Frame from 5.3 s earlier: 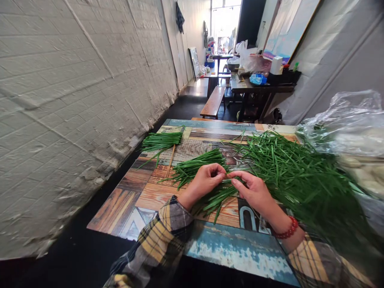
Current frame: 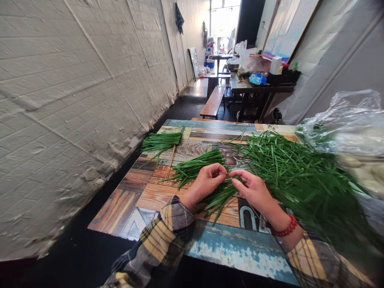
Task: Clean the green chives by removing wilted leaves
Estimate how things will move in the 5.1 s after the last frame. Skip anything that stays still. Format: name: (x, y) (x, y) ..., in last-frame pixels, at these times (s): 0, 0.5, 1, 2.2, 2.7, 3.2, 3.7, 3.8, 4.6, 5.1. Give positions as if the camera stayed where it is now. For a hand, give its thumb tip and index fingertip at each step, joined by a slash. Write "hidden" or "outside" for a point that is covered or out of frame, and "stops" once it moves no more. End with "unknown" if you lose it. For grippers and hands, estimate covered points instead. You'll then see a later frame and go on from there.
left hand: (227, 176)/(226, 178) (228, 175)/(227, 178) (223, 173)/(227, 174) (221, 168)/(218, 172) (227, 174)/(223, 170) (232, 180)/(227, 172) (224, 176)/(226, 179) (224, 176)/(225, 178) (227, 175)/(226, 178) (228, 175)/(227, 176)

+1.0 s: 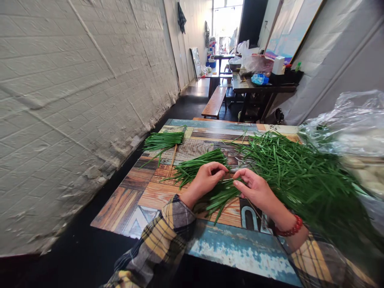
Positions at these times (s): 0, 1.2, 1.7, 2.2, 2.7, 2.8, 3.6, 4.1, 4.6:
left hand: (225, 173)/(229, 174) (223, 167)/(219, 172) (229, 173)/(225, 170) (234, 179)/(228, 171) (226, 176)/(228, 179) (226, 175)/(227, 178) (229, 175)/(228, 177) stops
right hand: (233, 182)/(234, 180) (232, 183)/(229, 177) (234, 180)/(230, 176) (235, 179)/(230, 177) (237, 177)/(232, 175) (237, 177)/(232, 173) (235, 179)/(230, 176) (234, 179)/(230, 178) (234, 179)/(232, 170)

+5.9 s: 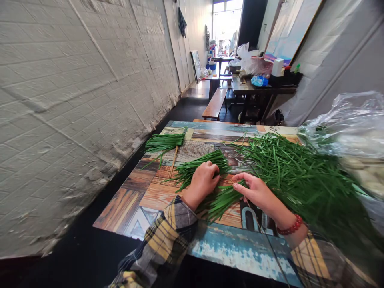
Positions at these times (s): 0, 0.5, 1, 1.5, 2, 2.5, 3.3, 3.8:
small bunch of green chives: (224, 200) (224, 196) (224, 193) (223, 192) (223, 192) (223, 194) stops
left hand: (218, 176)/(218, 176) (220, 172)/(221, 175) (226, 172)/(226, 175) (227, 172)/(225, 175) (228, 173)/(225, 176) (227, 175)/(227, 177) stops
right hand: (233, 184)/(232, 182) (234, 181)/(231, 178) (235, 178)/(232, 175) (236, 178)/(233, 166) (235, 179)/(232, 166) (234, 180)/(231, 169) stops

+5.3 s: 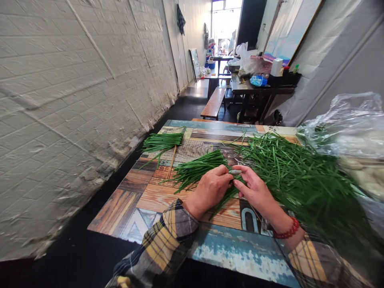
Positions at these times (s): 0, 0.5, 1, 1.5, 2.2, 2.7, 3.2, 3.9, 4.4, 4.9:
small bunch of green chives: (226, 196) (222, 194) (219, 188) (219, 190) (219, 195) (219, 200) (219, 199) (221, 195) stops
left hand: (231, 180)/(233, 184) (230, 178)/(233, 181) (227, 172)/(225, 175) (232, 174)/(226, 183) (237, 186)/(232, 188) (231, 184)/(234, 185) (208, 167)/(211, 166) (228, 174)/(227, 178) stops
right hand: (233, 180)/(232, 169) (232, 184)/(232, 168) (232, 183)/(233, 187) (233, 182)/(235, 190) (242, 174)/(236, 178) (232, 179)/(233, 182) (232, 180)/(232, 184) (234, 178)/(228, 178) stops

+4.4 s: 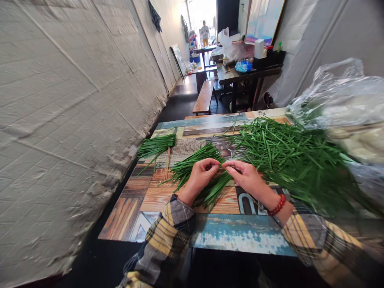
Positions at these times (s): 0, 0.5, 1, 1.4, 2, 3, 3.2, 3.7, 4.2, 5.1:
left hand: (221, 167)/(220, 168) (218, 167)/(220, 168) (214, 167)/(218, 170) (217, 168)/(220, 171) (207, 161)/(211, 161) (206, 161)/(207, 163) (206, 163)/(208, 163) (207, 161)/(209, 162) (215, 165)/(217, 163) (220, 166)/(218, 165)
right hand: (227, 168)/(221, 168) (225, 169)/(220, 169) (223, 168)/(218, 169) (224, 169)/(219, 160) (225, 169)/(223, 165) (225, 169)/(222, 170) (225, 169)/(222, 171) (225, 169)/(222, 171) (226, 168)/(223, 170) (225, 170)/(220, 167)

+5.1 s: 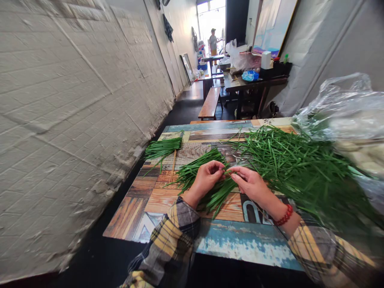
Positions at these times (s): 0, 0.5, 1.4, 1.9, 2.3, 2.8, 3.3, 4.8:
left hand: (227, 171)/(224, 169) (227, 174)/(224, 176) (226, 173)/(224, 174) (225, 173)/(223, 175) (229, 174)/(224, 176) (229, 174)/(225, 172) (230, 173)/(228, 176) (222, 171)/(226, 171)

